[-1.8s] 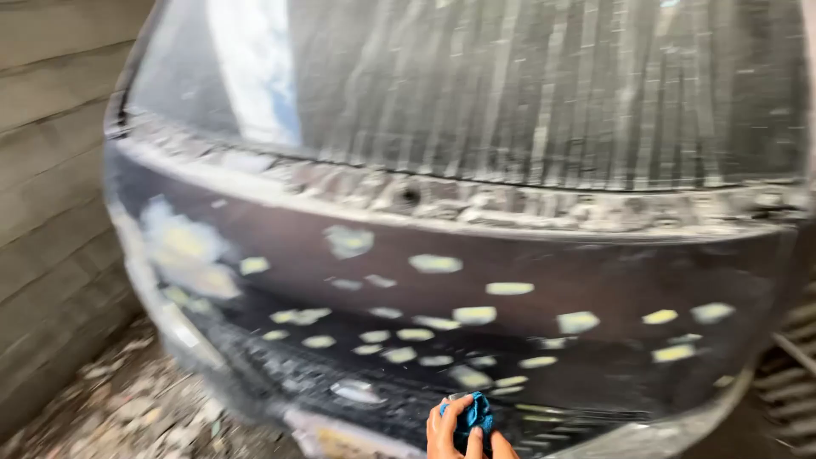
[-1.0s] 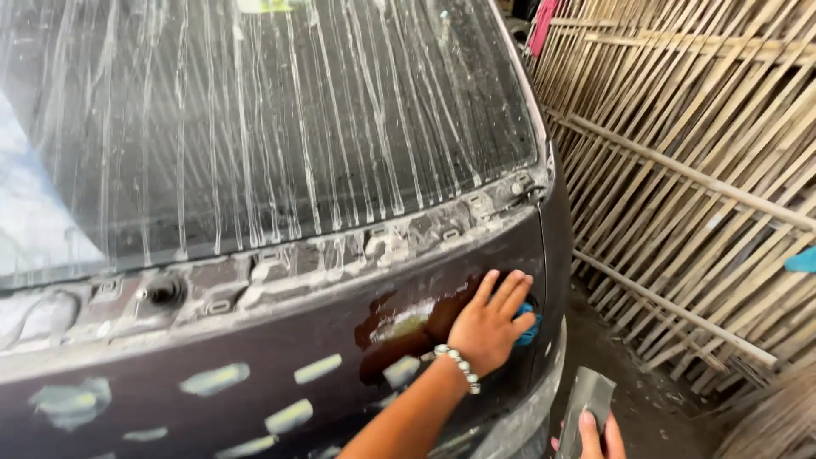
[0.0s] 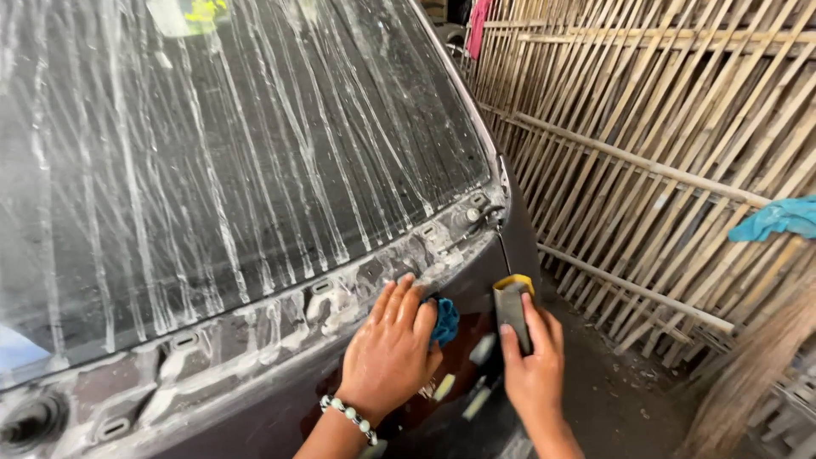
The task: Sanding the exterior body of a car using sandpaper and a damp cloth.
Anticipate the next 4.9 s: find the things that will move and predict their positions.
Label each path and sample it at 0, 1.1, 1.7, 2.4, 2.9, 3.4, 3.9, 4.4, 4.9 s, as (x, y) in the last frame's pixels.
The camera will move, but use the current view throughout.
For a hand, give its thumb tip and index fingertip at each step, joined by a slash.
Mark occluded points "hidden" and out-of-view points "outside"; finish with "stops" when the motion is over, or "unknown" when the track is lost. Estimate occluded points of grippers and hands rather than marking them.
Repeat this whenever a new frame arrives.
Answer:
blue damp cloth: (442, 323) (506, 272) (502, 215) (499, 168) (529, 189) (545, 176) (546, 175) (545, 178) (539, 174)
sanding block wrapped in gray sandpaper: (514, 319) (541, 323) (516, 305) (487, 268) (503, 243) (511, 206) (523, 214) (519, 199) (517, 190)
left hand: (432, 344)/(428, 307) (517, 284)/(519, 244) (519, 244)/(508, 219) (499, 167)/(487, 147) (534, 204)/(521, 169) (548, 187)/(534, 156) (548, 187)/(534, 154) (546, 188)/(532, 155) (547, 193)/(546, 155)
right hand: (500, 341)/(519, 309) (548, 318)/(549, 309) (521, 306)/(519, 293) (491, 261)/(484, 256) (510, 243)/(500, 231) (515, 210)/(506, 194) (521, 216)/(516, 193) (523, 206)/(515, 188) (524, 200)/(517, 184)

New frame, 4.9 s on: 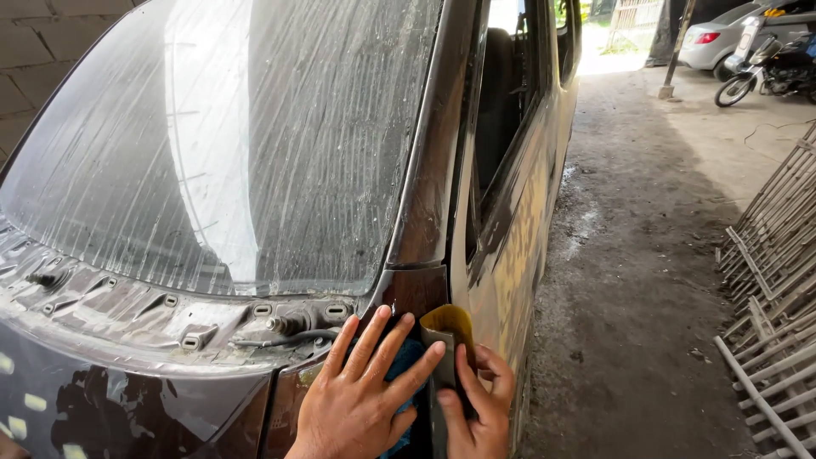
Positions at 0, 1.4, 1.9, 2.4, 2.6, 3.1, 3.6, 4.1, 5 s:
blue damp cloth: (405, 370) (413, 386) (414, 397) (413, 404) (414, 402) (414, 399) stops
sanding block wrapped in gray sandpaper: (450, 363) (450, 363) (446, 361) (447, 409) (458, 364) (465, 345) (451, 376) (462, 338) (452, 323)
left hand: (418, 411)/(439, 346) (412, 406)/(413, 358) (416, 425)/(424, 361) (414, 420)/(423, 354) (414, 422)/(422, 354) (413, 425)/(420, 355) (415, 414)/(419, 348) (415, 418)/(419, 351) (407, 413)/(406, 360)
right hand: (448, 388)/(462, 354) (440, 389)/(461, 341) (451, 386)/(462, 340) (446, 429)/(465, 390) (445, 393)/(461, 351) (455, 370)/(465, 338) (444, 385)/(459, 348) (450, 363)/(466, 327) (448, 337)/(465, 297)

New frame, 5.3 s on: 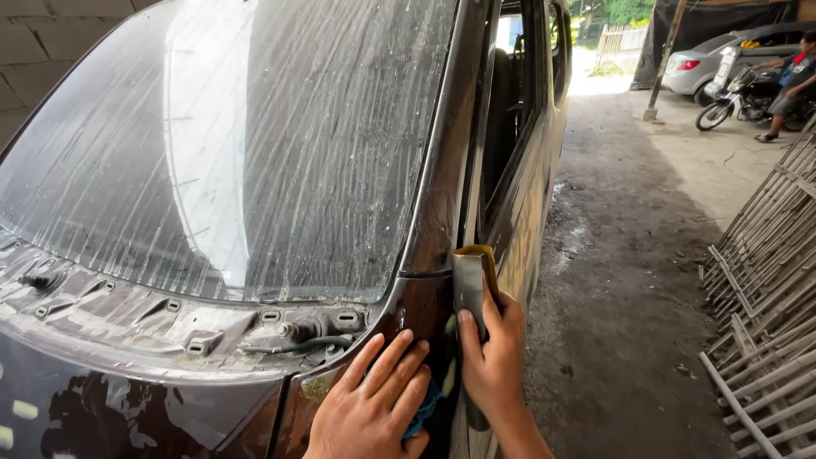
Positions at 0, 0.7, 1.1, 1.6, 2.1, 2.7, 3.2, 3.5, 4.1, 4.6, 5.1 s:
sanding block wrapped in gray sandpaper: (474, 309) (470, 317) (470, 315) (475, 302) (472, 302) (457, 323) (470, 325) (466, 346) (456, 402) (459, 385) (451, 416)
right hand: (460, 328)/(476, 288) (467, 332)/(481, 292) (464, 325)/(479, 284) (466, 325)/(481, 285) (462, 326)/(475, 286) (452, 344)/(463, 302) (456, 355)/(472, 319) (455, 383)/(470, 350) (449, 417)/(473, 378) (456, 402)/(477, 367) (450, 410)/(463, 379)

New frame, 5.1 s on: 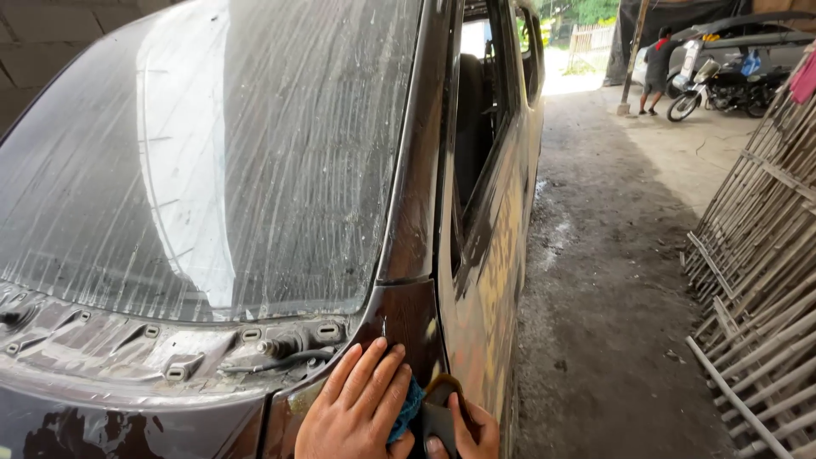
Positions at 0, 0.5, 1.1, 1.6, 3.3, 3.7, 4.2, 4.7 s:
blue damp cloth: (408, 405) (405, 400) (405, 400) (406, 398) (406, 323) (391, 390) (403, 380) (395, 375)
sanding block wrapped in gray sandpaper: (441, 416) (452, 367) (450, 374) (440, 393) (465, 428) (461, 437) (445, 407) (454, 365)
left hand: (407, 420)/(402, 365) (404, 423)/(401, 363) (410, 422)/(402, 361) (405, 418)/(402, 356) (448, 324)/(452, 283) (431, 441)/(445, 393) (413, 382)/(423, 337) (408, 388)/(425, 338)
right hand: (440, 409)/(451, 377) (442, 388)/(460, 352) (442, 387)/(459, 350) (437, 398)/(455, 361) outside/(474, 440) (460, 444)/(477, 411) (434, 410)/(456, 371) (444, 382)/(465, 343)

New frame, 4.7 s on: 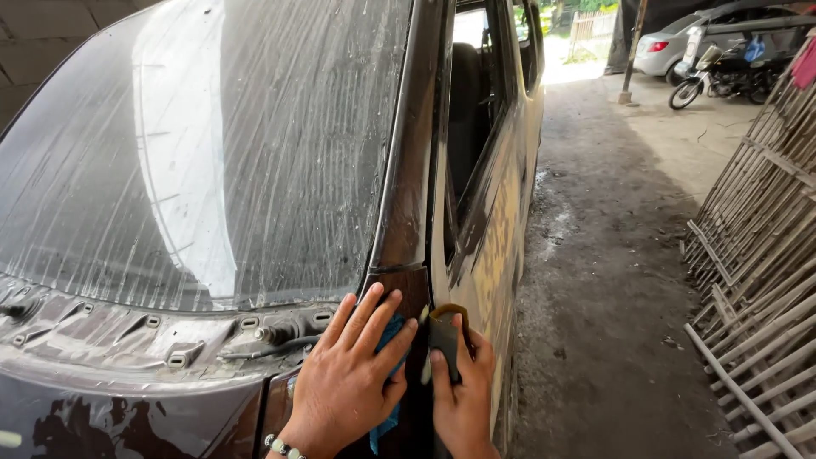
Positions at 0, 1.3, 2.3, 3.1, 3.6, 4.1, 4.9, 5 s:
blue damp cloth: (388, 357) (396, 351) (398, 346) (407, 340) stops
sanding block wrapped in gray sandpaper: (447, 349) (448, 384) (443, 385) (442, 409) (446, 389) (445, 407) (447, 375) (438, 405)
left hand: (400, 370)/(415, 322) (416, 376)/(419, 325) (405, 376)/(419, 319) (414, 369)/(424, 314) (414, 370)/(426, 314) (413, 364)/(423, 311) stops
right hand: (438, 366)/(457, 329) (441, 413)/(462, 379) (436, 412)/(453, 375) (445, 407)/(452, 384) (435, 429)/(448, 386) (445, 412)/(458, 375) (439, 403)/(460, 366) (440, 408)/(456, 375)

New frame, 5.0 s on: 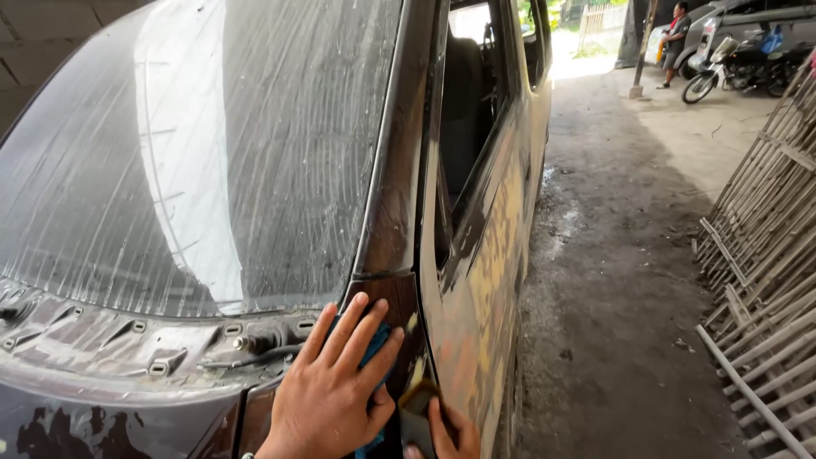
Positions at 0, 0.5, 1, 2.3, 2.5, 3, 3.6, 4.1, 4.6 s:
sanding block wrapped in gray sandpaper: (421, 419) (427, 390) (421, 418) (422, 403) (417, 424) (415, 409) (416, 402) (421, 406) (418, 412)
right hand: (423, 423)/(441, 389) (419, 419)/(441, 380) (412, 437)/(428, 397) (422, 435)/(431, 400) (434, 428)/(434, 403) (430, 427)/(434, 395) (434, 419)/(438, 385) (428, 415)/(435, 375) (432, 424)/(438, 389)

